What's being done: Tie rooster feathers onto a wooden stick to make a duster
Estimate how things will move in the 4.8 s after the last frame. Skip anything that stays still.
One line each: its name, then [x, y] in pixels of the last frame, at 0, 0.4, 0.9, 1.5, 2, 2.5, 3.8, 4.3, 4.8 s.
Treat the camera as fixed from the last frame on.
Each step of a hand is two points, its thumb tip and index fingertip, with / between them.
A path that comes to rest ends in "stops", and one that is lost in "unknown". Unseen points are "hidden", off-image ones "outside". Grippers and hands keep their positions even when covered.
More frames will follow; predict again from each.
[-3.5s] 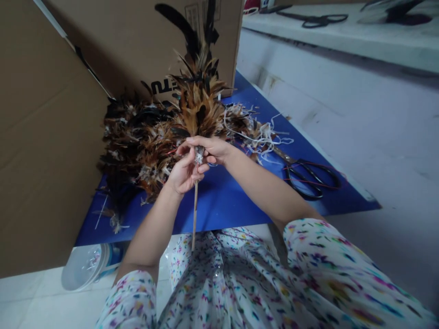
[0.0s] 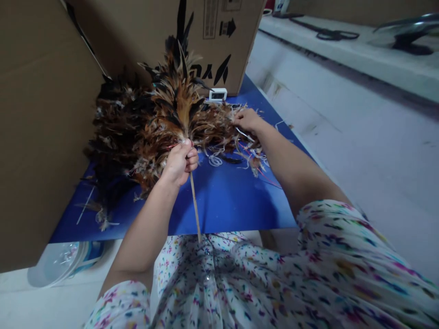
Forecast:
feather duster on wooden stick: [185, 124] [183, 122] [183, 124] [184, 124] [187, 126] [185, 125] [200, 130] [206, 135] [208, 135]
orange-brown feather tuft with white base: hidden hidden [231, 113] [224, 117] [224, 135] hidden [212, 126] [206, 140] [206, 142]
left hand: [194, 136]/[190, 147] [192, 135]/[190, 145] [189, 138]/[189, 146] [193, 137]/[190, 147] [193, 139]/[193, 147] [195, 138]/[194, 146] [205, 151]/[201, 157] [212, 158]/[208, 160] [216, 160]/[209, 163]

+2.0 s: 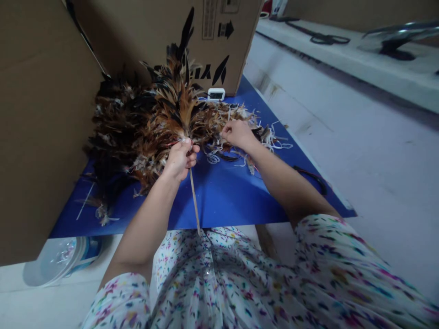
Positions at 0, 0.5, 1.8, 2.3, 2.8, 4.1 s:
feather duster on wooden stick: [186, 123] [184, 122] [199, 128] [205, 133] [207, 133] [202, 122]
orange-brown feather tuft with white base: [222, 133] hidden [210, 123] [205, 137] [204, 139] hidden
left hand: [192, 137]/[192, 144] [194, 136]/[193, 144] [204, 149]/[200, 154] [210, 156]/[206, 157] [214, 158]/[207, 160] [206, 146]/[198, 154]

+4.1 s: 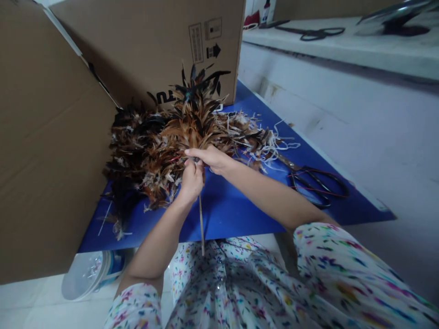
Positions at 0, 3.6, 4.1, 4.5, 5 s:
feather duster on wooden stick: [198, 137] hidden hidden [204, 154] [202, 152]
dark-tipped brown feather tuft: hidden [130, 131] [135, 134] [158, 131] [210, 126]
right hand: [182, 152]/[188, 160] [122, 137]/[131, 137] [130, 143]/[130, 139] unknown

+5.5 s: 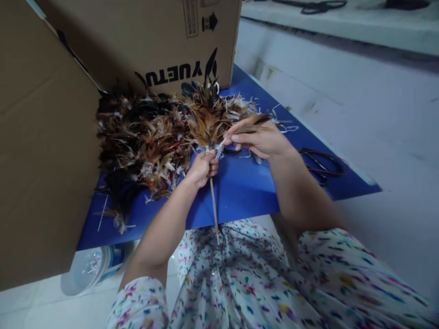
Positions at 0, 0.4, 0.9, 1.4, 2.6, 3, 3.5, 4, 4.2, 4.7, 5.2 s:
feather duster on wooden stick: [209, 137] [212, 135] [215, 136] [217, 134] [208, 127] [215, 124] [214, 126] [214, 128] [213, 126] [202, 134] [201, 133]
dark-tipped brown feather tuft: [241, 128] [228, 136] [223, 140] [223, 139] hidden hidden hidden hidden hidden hidden hidden
left hand: [216, 150]/[210, 157] [222, 153]/[217, 159] [225, 156]/[221, 159] [223, 149]/[219, 159] [219, 148]/[213, 156] [214, 147]/[219, 150] [214, 144]/[221, 153] [221, 149]/[215, 156] [218, 148]/[212, 156] [212, 145]/[206, 154] [210, 145]/[207, 153]
right hand: [228, 139]/[229, 133] [213, 142]/[219, 138] [217, 145]/[216, 144] [217, 146]/[219, 144] [194, 140]/[200, 145] [200, 132]/[206, 142] [201, 132]/[207, 144] [197, 137]/[204, 148] [199, 134]/[201, 143] [252, 132]/[249, 134] [259, 109]/[261, 105]

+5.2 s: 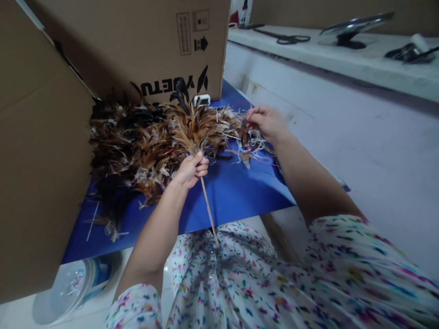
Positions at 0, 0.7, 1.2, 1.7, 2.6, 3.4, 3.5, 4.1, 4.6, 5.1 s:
feather duster on wooden stick: [195, 141] [195, 141] [193, 141] [197, 141] [201, 142] [201, 140] [201, 139] [199, 140] [206, 140] [211, 135]
grey-brown wispy feather tuft: [245, 131] [247, 95] [247, 72] [207, 145] [208, 145] [204, 149] [204, 149] [202, 149] hidden hidden
left hand: [203, 152]/[201, 159] [207, 150]/[200, 159] [206, 150]/[199, 160] [206, 150]/[202, 160] [191, 146]/[207, 161] [199, 148]/[212, 161] [201, 147]/[212, 161] [199, 151]/[202, 161] [211, 149]/[208, 163] [210, 156]/[214, 158]
right hand: [246, 121]/[248, 117] [251, 84]/[248, 83] [247, 92]/[253, 89] [209, 148]/[214, 148] [203, 153]/[214, 157] [202, 161]/[202, 163] [202, 161]/[203, 163] [205, 157]/[205, 157] [189, 155]/[195, 159] [199, 145]/[205, 152]

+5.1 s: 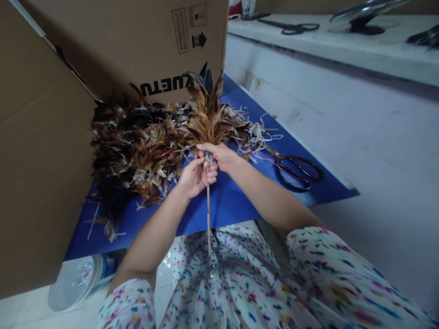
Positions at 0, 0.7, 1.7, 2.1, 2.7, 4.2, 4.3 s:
feather duster on wooden stick: [207, 136] [207, 137] [194, 137] [184, 135] [186, 136] stops
left hand: [207, 158]/[210, 160] [213, 158]/[215, 165] [204, 148]/[198, 161] [194, 146]/[190, 158] [196, 146]/[191, 158] stops
right hand: [195, 146]/[201, 154] [194, 150]/[200, 159] [240, 125]/[241, 125] [240, 151]/[235, 151] [243, 149]/[236, 149] [241, 147]/[240, 150] [243, 145]/[241, 148]

